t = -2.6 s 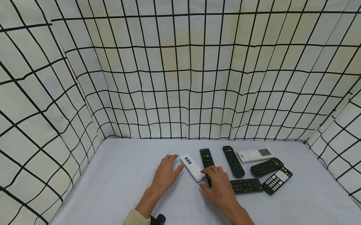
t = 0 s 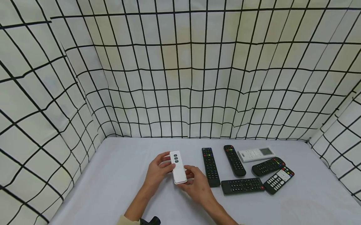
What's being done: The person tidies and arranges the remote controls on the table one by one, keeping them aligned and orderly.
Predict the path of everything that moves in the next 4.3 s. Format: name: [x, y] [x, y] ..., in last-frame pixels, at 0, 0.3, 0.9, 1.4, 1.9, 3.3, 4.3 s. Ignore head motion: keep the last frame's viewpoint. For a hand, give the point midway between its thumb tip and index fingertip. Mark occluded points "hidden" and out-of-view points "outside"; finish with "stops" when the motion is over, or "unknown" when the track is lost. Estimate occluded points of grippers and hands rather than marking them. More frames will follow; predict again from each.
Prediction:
slim white remote with three dark buttons: [178, 167] [174, 169] [167, 170] [161, 173] [153, 172] [135, 173] [134, 174]
left hand: [166, 158] [163, 159] [156, 163] [151, 167] [144, 167] [126, 169] [125, 170]
right hand: [175, 176] [169, 177] [163, 179] [157, 180] [149, 181] [131, 182] [130, 183]

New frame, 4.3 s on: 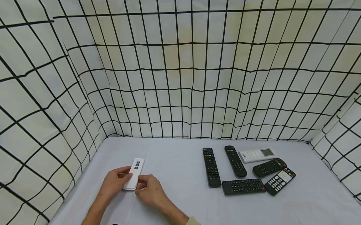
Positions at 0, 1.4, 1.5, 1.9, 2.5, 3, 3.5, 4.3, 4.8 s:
long black remote with colored buttons: [212, 167] [212, 167] [212, 167] [212, 167] [212, 167] [212, 167] [211, 166] [209, 165] [205, 164]
left hand: [125, 169] [144, 160] [150, 160] [168, 161] [182, 158] [192, 156] [198, 153] [197, 151] [193, 151]
right hand: [131, 183] [179, 169] [183, 168] [195, 167] [204, 170] [204, 174] [205, 175] [203, 174] [200, 173]

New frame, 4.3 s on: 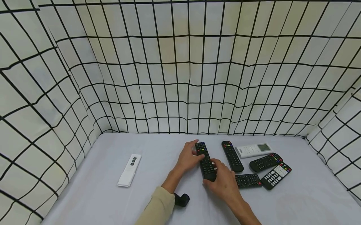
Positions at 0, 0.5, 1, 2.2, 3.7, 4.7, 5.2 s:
long black remote with colored buttons: [206, 161] [202, 160] [197, 162] [183, 166] [167, 171] [158, 172] [156, 173]
left hand: [194, 147] [190, 147] [183, 148] [172, 155] [158, 161] [150, 163] [148, 165]
right hand: [200, 170] [197, 170] [191, 170] [178, 176] [163, 181] [153, 183] [151, 183]

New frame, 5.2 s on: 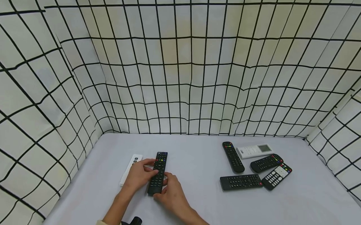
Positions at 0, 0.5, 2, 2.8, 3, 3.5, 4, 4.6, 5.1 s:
left hand: [150, 165] [149, 165] [160, 160] [187, 167] [192, 170] [202, 175] [210, 178] [216, 181] [220, 183]
right hand: [153, 184] [152, 183] [172, 173] [202, 168] [209, 168] [229, 170] [241, 173] [246, 177] [247, 178]

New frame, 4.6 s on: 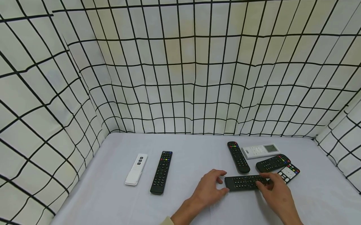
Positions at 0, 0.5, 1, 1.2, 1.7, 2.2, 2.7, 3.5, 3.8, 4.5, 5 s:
flat black remote with red power button: [246, 182] [246, 181] [245, 181] [244, 179] [239, 178] [233, 178] [228, 178] [218, 171] [212, 170] [204, 171] [198, 170]
left hand: [220, 181] [225, 183] [223, 182] [221, 182] [221, 185] [219, 187] [216, 186] [208, 182] [204, 181] [197, 180] [191, 180]
right hand: [251, 178] [253, 178] [252, 175] [253, 171] [248, 167] [239, 167] [230, 164] [221, 157] [216, 156] [205, 154] [199, 154]

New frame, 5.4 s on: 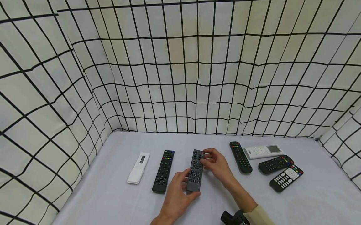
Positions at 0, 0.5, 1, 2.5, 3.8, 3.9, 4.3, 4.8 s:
flat black remote with red power button: [195, 171] [191, 171] [188, 173] stops
left hand: [189, 180] [184, 180] [181, 181] [181, 181] [204, 163] [207, 163] [212, 161] [216, 158]
right hand: [195, 155] [189, 157] [186, 158] [187, 160] [223, 158] [226, 159] [234, 162] [236, 166]

